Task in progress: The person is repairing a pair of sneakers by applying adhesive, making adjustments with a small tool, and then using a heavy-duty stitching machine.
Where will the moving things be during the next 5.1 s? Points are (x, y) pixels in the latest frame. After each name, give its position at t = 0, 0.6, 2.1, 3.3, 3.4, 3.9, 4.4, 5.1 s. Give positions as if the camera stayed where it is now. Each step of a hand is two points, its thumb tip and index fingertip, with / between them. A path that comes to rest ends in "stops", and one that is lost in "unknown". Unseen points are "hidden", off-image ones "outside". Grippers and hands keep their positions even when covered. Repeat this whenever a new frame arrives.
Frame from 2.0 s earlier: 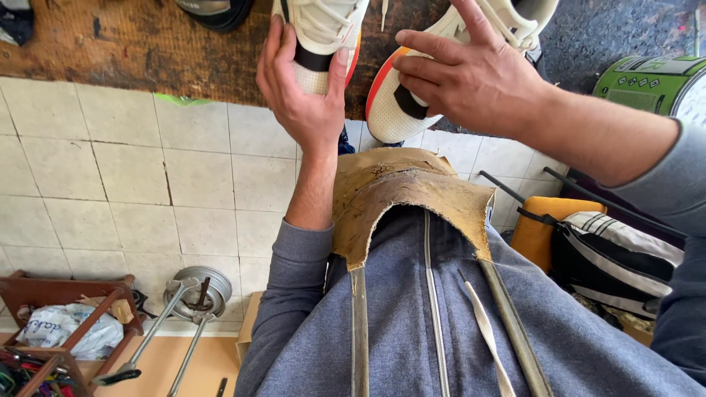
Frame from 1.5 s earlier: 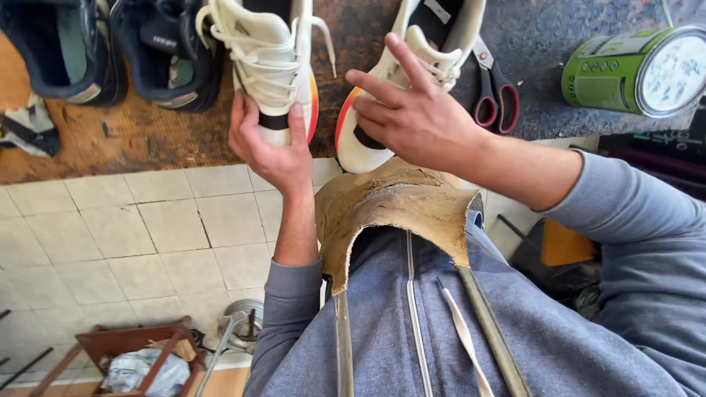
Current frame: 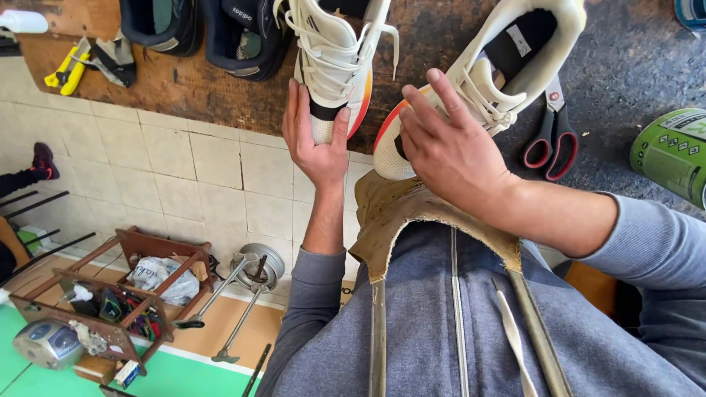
small black patch of material: hidden hidden hidden hidden hidden (629, 61) (602, 161) (560, 331)
left hand: (343, 109)/(302, 89) (345, 103)/(309, 86) (346, 111)/(302, 85) (316, 182)/(317, 173) (320, 182)/(320, 175) (333, 190)/(335, 180) (625, 180)/(653, 148) (560, 279)/(561, 281)
right hand: (414, 150)/(402, 119) (412, 154)/(401, 125) (426, 146)/(395, 122) (557, 25)/(552, 44) (562, 28)/(551, 43) (646, 47)/(642, 44) (571, 183)/(613, 137) (556, 339)/(554, 335)

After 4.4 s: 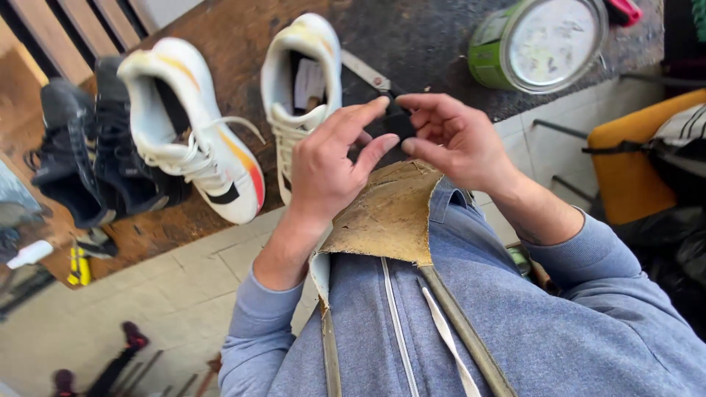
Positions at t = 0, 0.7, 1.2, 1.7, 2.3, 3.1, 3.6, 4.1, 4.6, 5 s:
small black patch of material: (392, 124) (529, 262) (538, 337) hidden hidden hidden hidden hidden hidden hidden
left hand: (392, 134)/(385, 103) (486, 217)/(492, 218) (526, 274)/(499, 277) (515, 326)/(503, 312) outside (259, 317)/(244, 295) (320, 214)/(293, 181) (326, 211)/(299, 166) (321, 200)/(309, 162) (266, 234)/(256, 204)
right hand: (405, 146)/(407, 95) (530, 271)/(528, 269) (534, 340)/(530, 338) unknown

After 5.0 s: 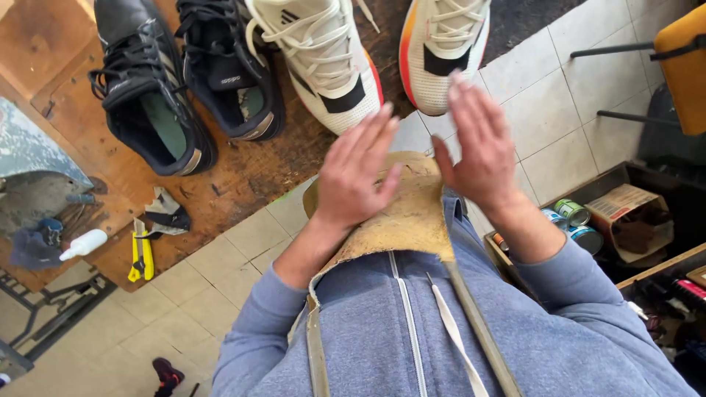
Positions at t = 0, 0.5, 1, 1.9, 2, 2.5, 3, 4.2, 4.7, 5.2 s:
left hand: (401, 160)/(393, 116) (351, 141)/(331, 108) (355, 143)/(330, 105) (372, 144)/(332, 99) (372, 142)/(332, 98) (370, 141)/(330, 99) (371, 142)/(331, 99) (365, 154)/(333, 113) (375, 133)/(366, 97) (349, 206)/(334, 170)
right hand: (429, 132)/(446, 90) (351, 143)/(351, 95) (365, 141)/(351, 91) (379, 140)/(352, 94) (381, 141)/(352, 92) (392, 140)/(343, 111) (393, 147)/(354, 116) (400, 127)/(398, 80) (415, 124)/(427, 69) (382, 198)/(380, 159)

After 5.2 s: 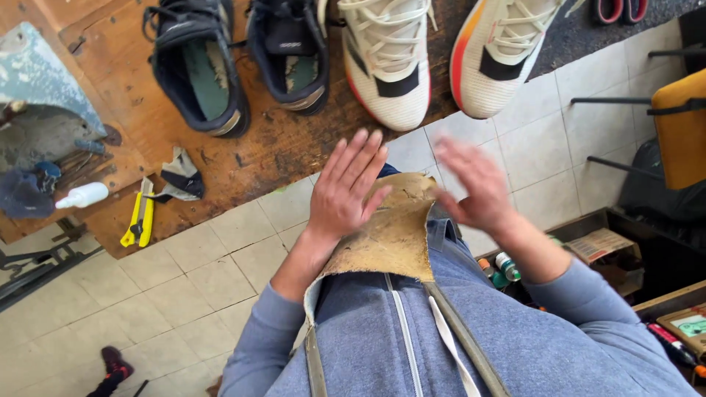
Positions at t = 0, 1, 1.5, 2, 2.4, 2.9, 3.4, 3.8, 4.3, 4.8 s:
left hand: (395, 189)/(389, 148) (156, 367)/(150, 353) (147, 346)/(159, 341) outside outside outside outside outside outside outside
right hand: (424, 187)/(431, 147) (120, 371)/(123, 357) outside outside/(2, 106) outside outside outside outside outside outside

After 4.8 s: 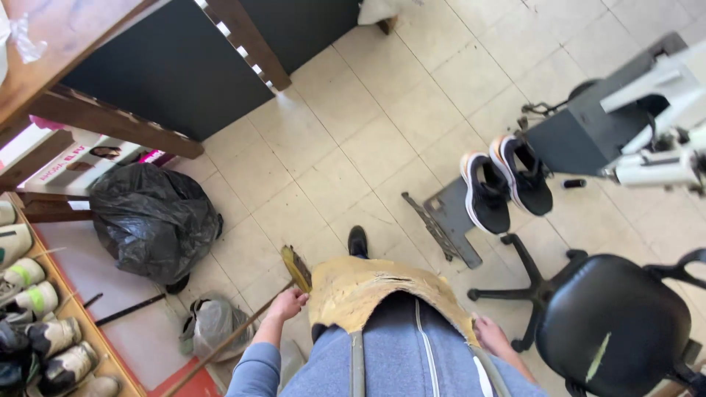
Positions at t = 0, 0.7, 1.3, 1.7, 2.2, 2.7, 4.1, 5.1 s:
left hand: (309, 292)/(306, 301) (323, 145)/(319, 158) (420, 10)/(421, 18) outside outside outside outside outside
right hand: (475, 313)/(474, 316) (441, 59)/(444, 62) outside outside outside outside outside outside

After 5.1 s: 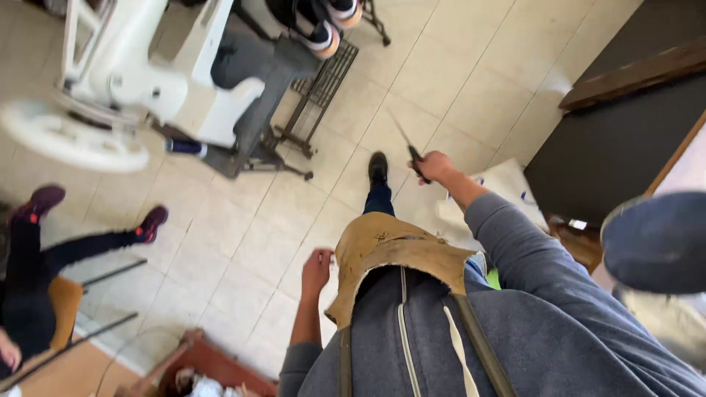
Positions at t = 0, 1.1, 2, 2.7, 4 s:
red and black handled scissors: (411, 152) outside outside outside (100, 47)
left hand: (331, 251)/(331, 253) outside outside outside unknown
right hand: (410, 166)/(418, 177) outside outside outside (112, 38)/(104, 43)

